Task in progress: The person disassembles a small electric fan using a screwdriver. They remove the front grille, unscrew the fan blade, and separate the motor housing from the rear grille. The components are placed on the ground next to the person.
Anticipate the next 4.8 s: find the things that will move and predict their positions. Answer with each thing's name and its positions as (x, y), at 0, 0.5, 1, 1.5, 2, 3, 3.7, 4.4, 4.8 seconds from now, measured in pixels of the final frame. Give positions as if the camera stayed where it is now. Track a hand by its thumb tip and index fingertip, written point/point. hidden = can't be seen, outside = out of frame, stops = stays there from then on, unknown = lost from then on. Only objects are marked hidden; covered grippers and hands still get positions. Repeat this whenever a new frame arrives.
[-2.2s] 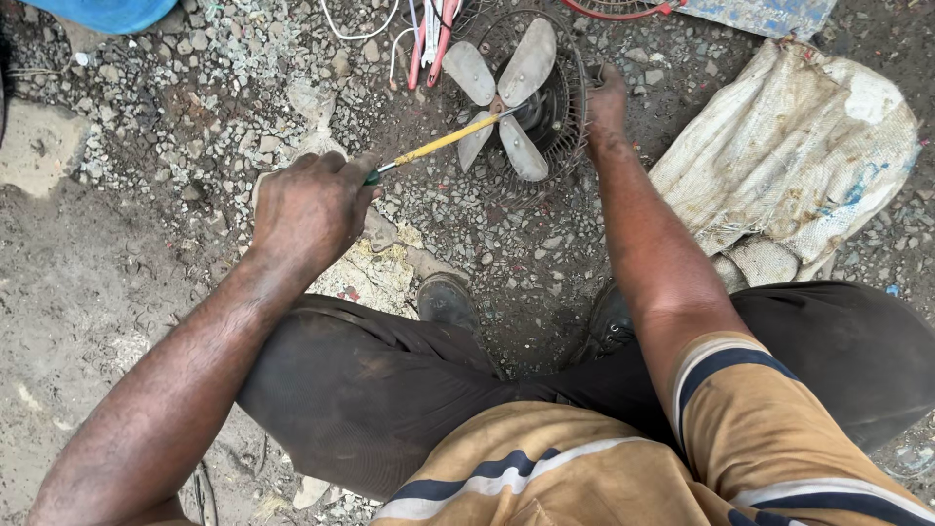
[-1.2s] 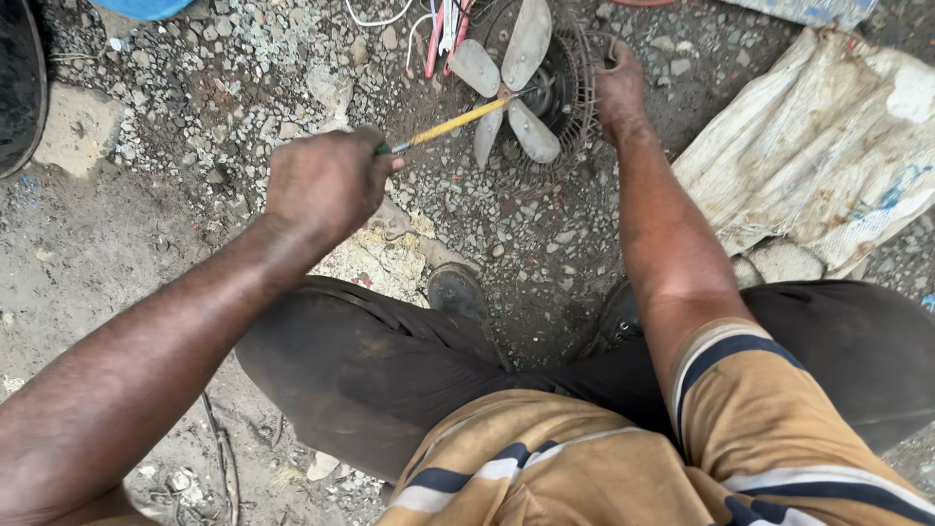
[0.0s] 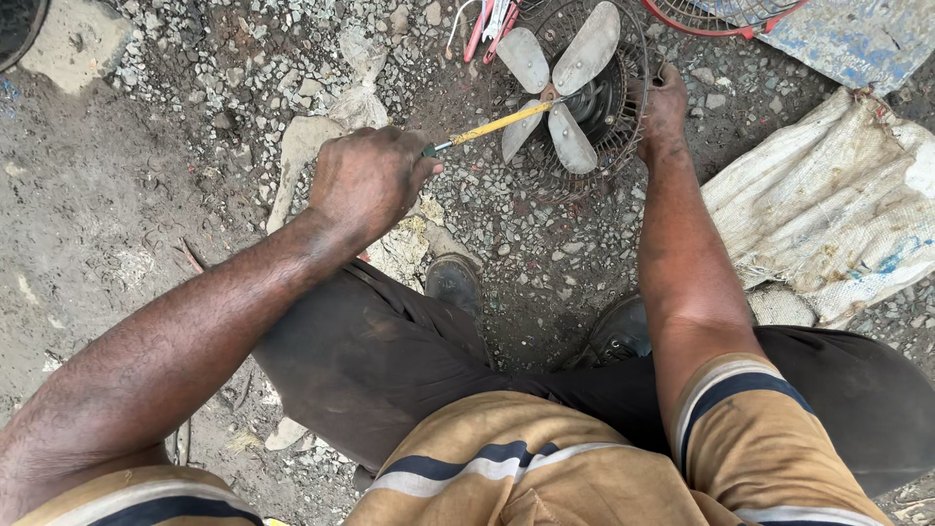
screwdriver with green handle and yellow shaft: (473, 133) (470, 130) (469, 112) (469, 99) (455, 94) (454, 101) (460, 86) (459, 113) (456, 118)
four-blade metal fan propeller with rotor: (549, 95) (548, 96) (539, 96) (536, 107) (533, 102) stops
rusty rear wire grille with motor housing: (596, 95) (598, 95) (588, 96) (586, 99) (584, 96) (577, 98) stops
left hand: (439, 167)/(412, 164) (420, 162)/(414, 138) (416, 134)/(396, 122) (395, 108)/(422, 78) (399, 109)/(375, 102) (403, 116)/(356, 119) (404, 108)/(363, 82) (408, 120)/(370, 116) (411, 131)/(377, 126)
right hand: (625, 81)/(642, 61) (626, 82)/(644, 60) (626, 77)/(631, 56) (636, 84)/(636, 55) (620, 72)/(623, 48) (614, 79)/(617, 63) stops

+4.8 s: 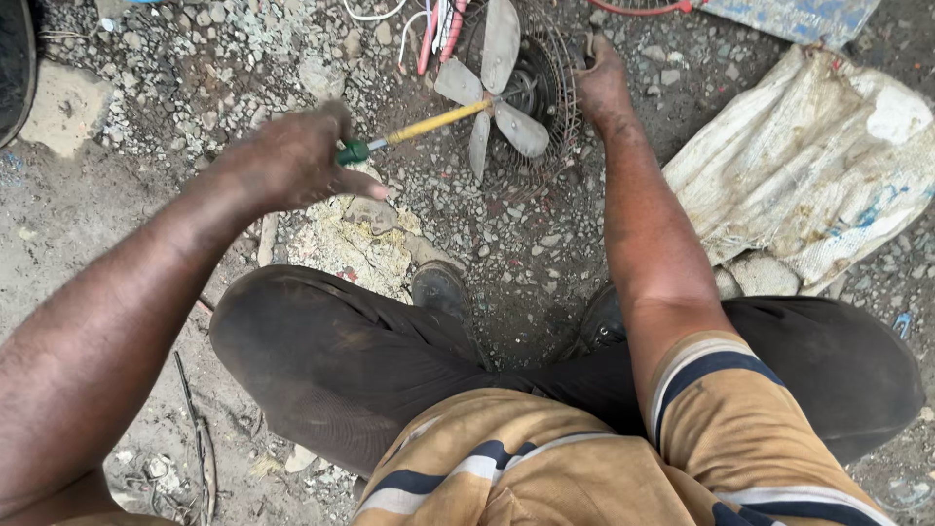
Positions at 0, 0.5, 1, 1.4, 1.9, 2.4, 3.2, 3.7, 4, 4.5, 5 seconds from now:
screwdriver with green handle and yellow shaft: (413, 130) (409, 105) (413, 107) (417, 104) (407, 100) (341, 152) (422, 155) stops
four-blade metal fan propeller with rotor: (491, 101) (489, 100) (491, 104) (498, 102) (491, 99) (487, 108) (477, 100) (469, 105) (460, 105) (489, 124) (499, 130)
rusty rear wire grille with motor housing: (536, 88) (536, 89) (538, 91) (546, 92) (548, 100) (542, 113) (525, 125) (511, 130) (510, 129) (539, 129) (550, 139)
left hand: (367, 149)/(335, 149) (360, 135)/(321, 123) (350, 126)/(313, 141) (365, 147)/(325, 140) (347, 127)/(315, 120) (296, 189)/(292, 189) (491, 127)/(481, 120) (478, 139)/(472, 127) (474, 141)/(473, 129) (499, 140)/(495, 139) (514, 147)/(511, 142)
right hand: (573, 66)/(569, 50) (570, 68)/(569, 50) (569, 65)/(572, 52) (591, 52)/(591, 55) (574, 111)/(560, 89) (567, 115)/(559, 107) (546, 127)/(541, 125) (538, 132)/(528, 122) (570, 132)/(557, 125) outside (613, 94)/(615, 87)

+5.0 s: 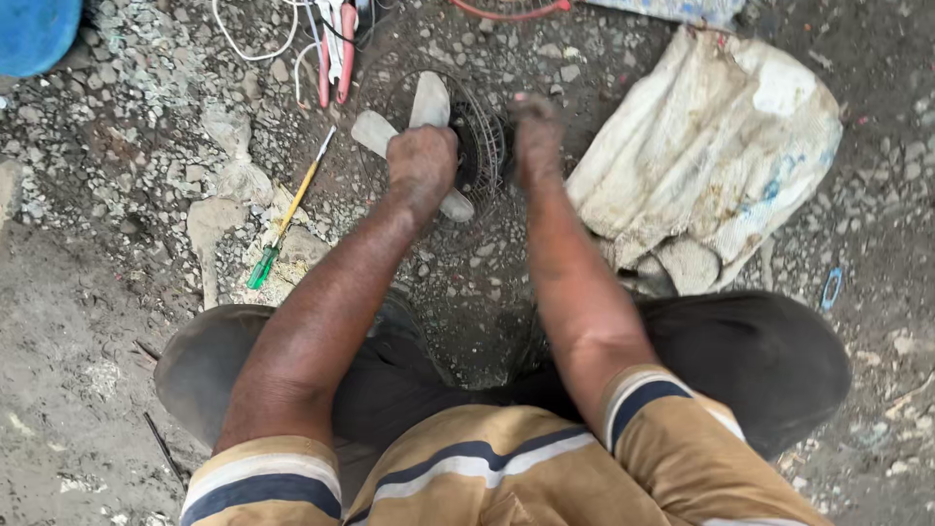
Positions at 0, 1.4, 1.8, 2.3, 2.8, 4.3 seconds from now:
four-blade metal fan propeller with rotor: (421, 146) (393, 118) (395, 115) (388, 125) (389, 128) (462, 121)
rusty rear wire grille with motor housing: (473, 146) (443, 134) (445, 133) (441, 134) (439, 129) (485, 135)
left hand: (438, 160)/(435, 156) (391, 147)/(395, 130) (401, 140)/(405, 133) (398, 156)/(394, 148) (400, 124)/(401, 107) (473, 145)/(456, 106)
right hand: (526, 93)/(527, 85) (461, 135)/(475, 128) (464, 140)/(482, 126) (461, 137)/(485, 120) (462, 134)/(480, 108) (492, 130)/(485, 120)

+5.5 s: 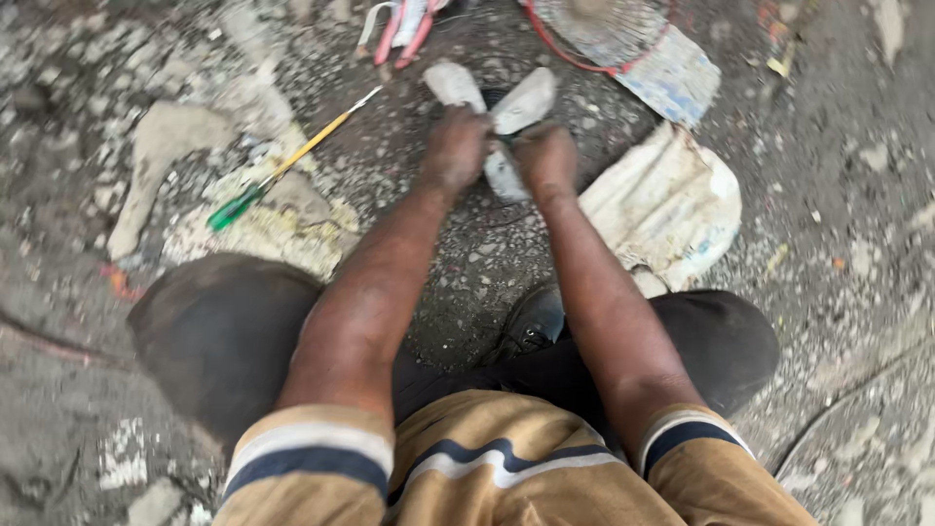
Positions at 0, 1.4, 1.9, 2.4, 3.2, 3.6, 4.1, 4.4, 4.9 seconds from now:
four-blade metal fan propeller with rotor: (492, 126) (473, 146) (484, 174) (511, 113) (465, 127) (458, 131) (457, 129) (489, 118) (479, 134)
rusty rear wire grille with motor housing: (500, 134) (491, 144) (509, 152) (546, 96) (496, 112) (495, 112) (498, 119) (531, 119) (522, 142)
left hand: (495, 148)/(491, 130) (466, 141)/(463, 133) (431, 84)/(427, 63) (530, 88)/(542, 79) (459, 75)/(445, 85) (477, 106)/(478, 122) (458, 131)/(452, 138) (428, 154)/(415, 157) (579, 10)/outside
right hand: (516, 143)/(521, 146) (538, 119)/(559, 87) (562, 192)/(576, 157) (614, 146)/(623, 128) (531, 108)/(536, 83) (537, 112)/(542, 87) (537, 112)/(536, 87) (566, 116)/(566, 99) (546, 150)/(544, 148)

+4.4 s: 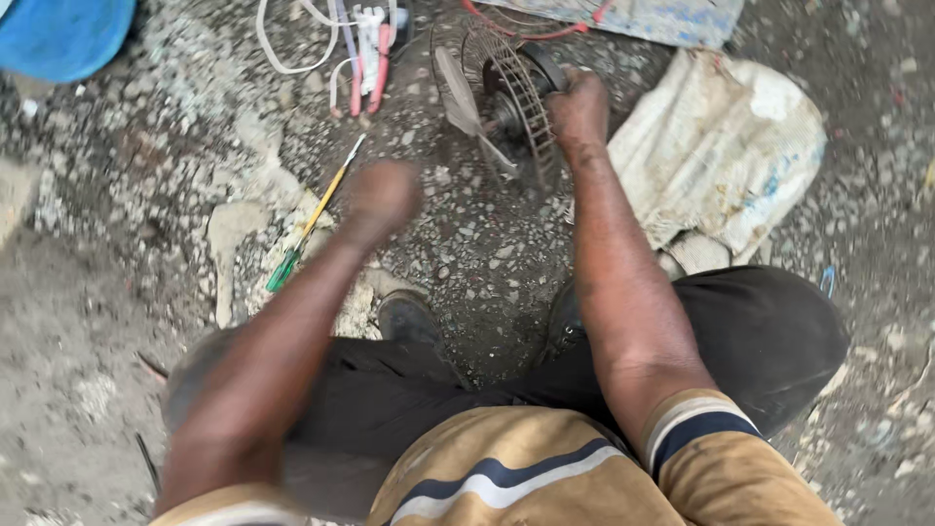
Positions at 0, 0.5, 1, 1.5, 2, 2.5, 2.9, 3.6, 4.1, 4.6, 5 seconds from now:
four-blade metal fan propeller with rotor: (473, 124) (475, 140) (476, 140) (481, 133) (443, 152) (420, 133) (388, 128) (347, 134) (300, 100) (250, 66) (197, 80)
rusty rear wire grille with motor housing: (517, 108) (524, 132) (522, 132) (530, 137) (479, 137) (460, 124) (439, 130) (410, 120) (391, 109) (349, 73) (297, 45)
round silver motor end cap: hidden hidden hidden hidden hidden hidden (518, 155) (493, 138) (485, 110) (531, 43) (590, 5)
left hand: (420, 180)/(411, 187) outside outside (505, 139)/(476, 113) (434, 146)/(424, 126) (435, 130)/(456, 152) (420, 168)/(462, 177) (396, 133)/(403, 136) (363, 105)/(396, 73) (310, 45)/(355, 17) (256, 84)/(301, 71)
right hand: (552, 91)/(549, 74) (550, 131)/(552, 128) (551, 125)/(550, 119) (545, 144)/(551, 124) (515, 143)/(523, 136) (497, 130)/(508, 111) (470, 195)/(495, 110) (457, 172)/(465, 89) (475, 160)/(464, 53) (530, 103)/outside (584, 30)/outside

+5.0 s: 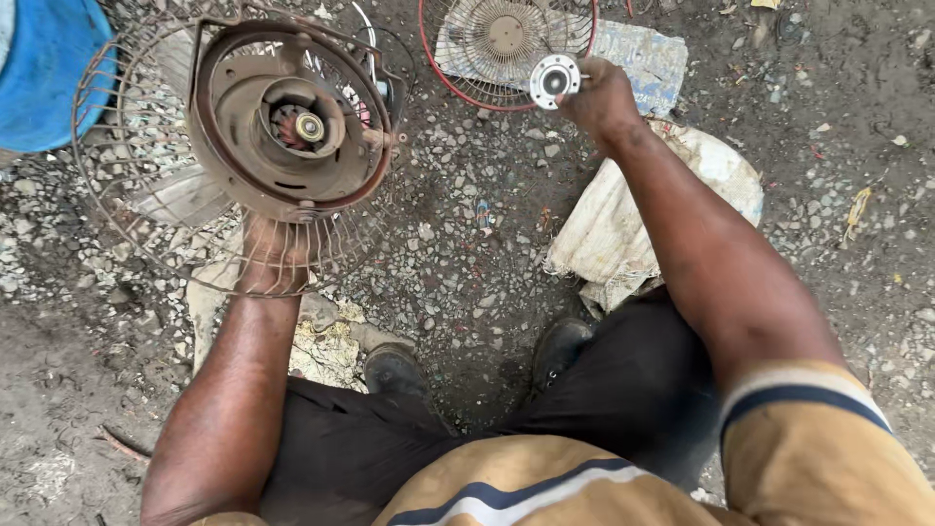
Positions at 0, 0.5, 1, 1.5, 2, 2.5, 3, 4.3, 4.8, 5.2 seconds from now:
four-blade metal fan propeller with rotor: (190, 161) (249, 160) (262, 138) (321, 129) (260, 146) (187, 124) (229, 102) (726, 85) (742, 89) (753, 92)
rusty rear wire grille with motor housing: (288, 124) (344, 142) (354, 125) (399, 119) (435, 115) (485, 180) (471, 211) (444, 200) (457, 201) (429, 221)
round silver motor end cap: (555, 82) (517, 79) stops
left hand: (249, 163)/(290, 145) (289, 165)/(333, 156) (325, 110)/(377, 112) (359, 132)/(361, 129) (285, 115)/(296, 102) (169, 116)/(242, 78) (180, 101)/(281, 83) (422, 189)/(449, 157) (416, 161)/(403, 160) (371, 180)/(351, 205)
right hand: (551, 103)/(553, 66) (528, 30)/(524, 20) (363, 196)/(391, 108) (428, 150)/(439, 127) (474, 108)/(471, 96) (497, 154)/(502, 142) (479, 189)/(467, 167) (825, 28)/(768, 30) unknown

